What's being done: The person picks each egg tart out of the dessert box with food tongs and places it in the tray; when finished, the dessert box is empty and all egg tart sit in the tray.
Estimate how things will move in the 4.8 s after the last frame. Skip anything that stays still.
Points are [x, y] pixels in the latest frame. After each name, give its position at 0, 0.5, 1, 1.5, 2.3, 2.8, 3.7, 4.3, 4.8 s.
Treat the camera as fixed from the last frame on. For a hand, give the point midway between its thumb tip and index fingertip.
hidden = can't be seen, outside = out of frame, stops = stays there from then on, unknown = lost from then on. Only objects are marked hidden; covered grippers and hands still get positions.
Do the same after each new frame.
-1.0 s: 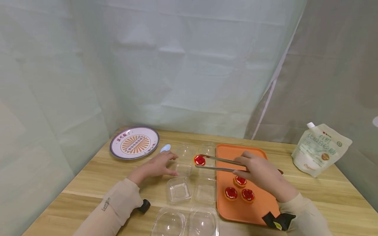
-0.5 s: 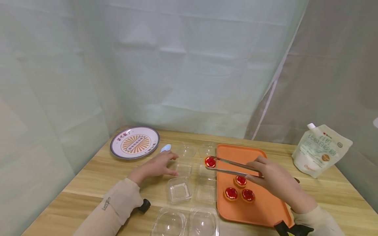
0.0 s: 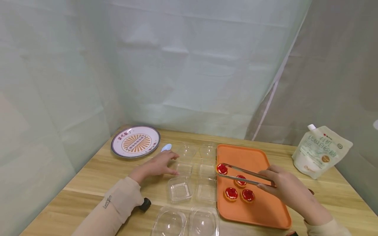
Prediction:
egg tart with red topping: [222, 170] [226, 177] stops
metal food tongs: [260, 179] [264, 186] [263, 187] [262, 188] [266, 193] [275, 187] [304, 189] [306, 192] hidden
right hand: [252, 183] [255, 189] [253, 190] [253, 192] [258, 192] [272, 192] [302, 193] [306, 198] unknown

